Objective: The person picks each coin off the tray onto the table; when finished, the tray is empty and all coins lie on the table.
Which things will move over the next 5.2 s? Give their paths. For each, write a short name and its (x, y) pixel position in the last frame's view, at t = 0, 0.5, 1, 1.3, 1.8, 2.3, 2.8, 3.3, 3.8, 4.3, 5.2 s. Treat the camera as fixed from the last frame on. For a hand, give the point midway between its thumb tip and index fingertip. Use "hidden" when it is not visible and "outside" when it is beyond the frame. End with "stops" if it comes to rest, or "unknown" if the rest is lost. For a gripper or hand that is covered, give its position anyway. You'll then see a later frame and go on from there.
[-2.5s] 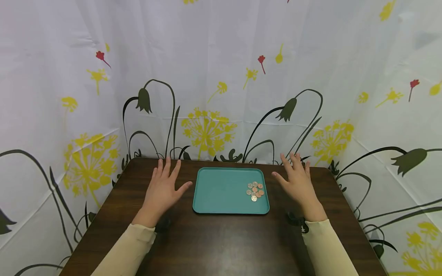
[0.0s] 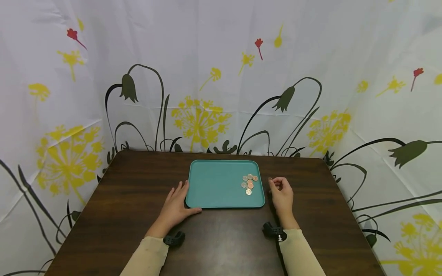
copper coin: (270, 179) (280, 167) (277, 167) stops
silver coin: (249, 192) (249, 192) (249, 192) (249, 192) (249, 192) (248, 191) (251, 191) (265, 179) (279, 170) (279, 167) (282, 167)
right hand: (262, 179) (271, 168) (268, 168) (268, 169) (247, 186) (240, 192) (243, 191) (257, 179) (272, 169) (273, 165) (275, 167)

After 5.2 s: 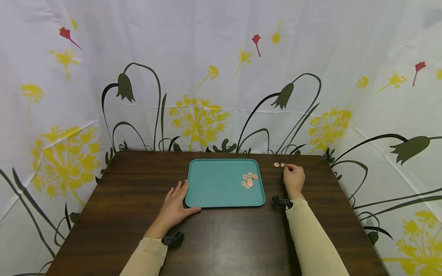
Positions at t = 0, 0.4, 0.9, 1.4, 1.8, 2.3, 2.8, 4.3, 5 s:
copper coin: (250, 184) (250, 184) (250, 184) (250, 184) (250, 183) (252, 184) (257, 181) (291, 165) (290, 166)
right hand: (275, 166) (275, 165) (263, 172) (243, 181) (240, 183) (243, 186) (249, 179) (283, 165) (283, 166)

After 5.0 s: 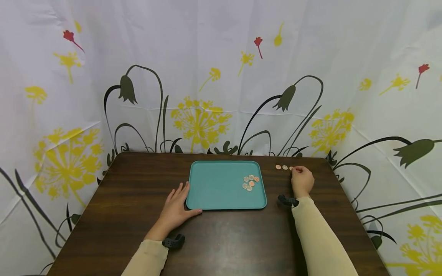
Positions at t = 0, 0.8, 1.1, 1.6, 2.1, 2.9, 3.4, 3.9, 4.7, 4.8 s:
silver coin: (245, 186) (245, 186) (245, 186) (245, 186) (244, 186) (249, 188) (274, 175) (300, 173) (300, 169) (299, 169)
right hand: (284, 168) (286, 166) (278, 171) (247, 179) (237, 187) (241, 188) (267, 174) (291, 172) (292, 168) (292, 169)

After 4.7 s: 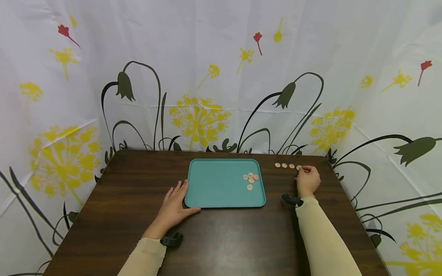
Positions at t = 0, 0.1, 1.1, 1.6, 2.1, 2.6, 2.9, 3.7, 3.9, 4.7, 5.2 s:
silver coin: (250, 187) (250, 187) (250, 187) (250, 187) (250, 187) (250, 187) (249, 187) (249, 188) (250, 189) (264, 175) (282, 176)
right hand: (292, 167) (291, 167) (291, 167) (292, 166) (287, 169) (254, 170) (240, 183) (240, 186) (241, 188) (257, 174) (274, 173)

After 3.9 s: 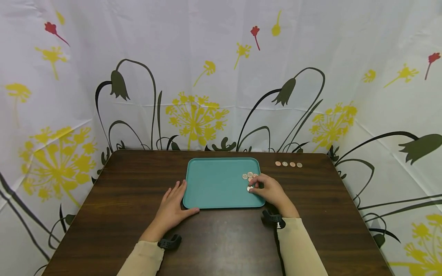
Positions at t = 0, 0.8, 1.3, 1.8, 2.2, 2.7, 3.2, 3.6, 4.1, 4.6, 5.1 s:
silver coin: (249, 189) (263, 174) (282, 175) (277, 176) (278, 172) stops
copper coin: (255, 177) (255, 177) (255, 177) (255, 177) (255, 177) (255, 177) (255, 177) (255, 177) (255, 176) (256, 179) (267, 170)
right hand: (240, 188) (256, 173) (274, 172) (269, 174) (268, 172) (267, 172) (268, 171) (251, 172) (245, 176) (248, 179) (259, 169)

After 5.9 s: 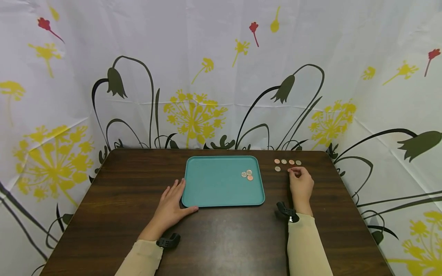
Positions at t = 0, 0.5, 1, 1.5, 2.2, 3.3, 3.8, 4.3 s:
right hand: (281, 169) (278, 170) (277, 171) (276, 170) (276, 168) (242, 177) (241, 179) (244, 177)

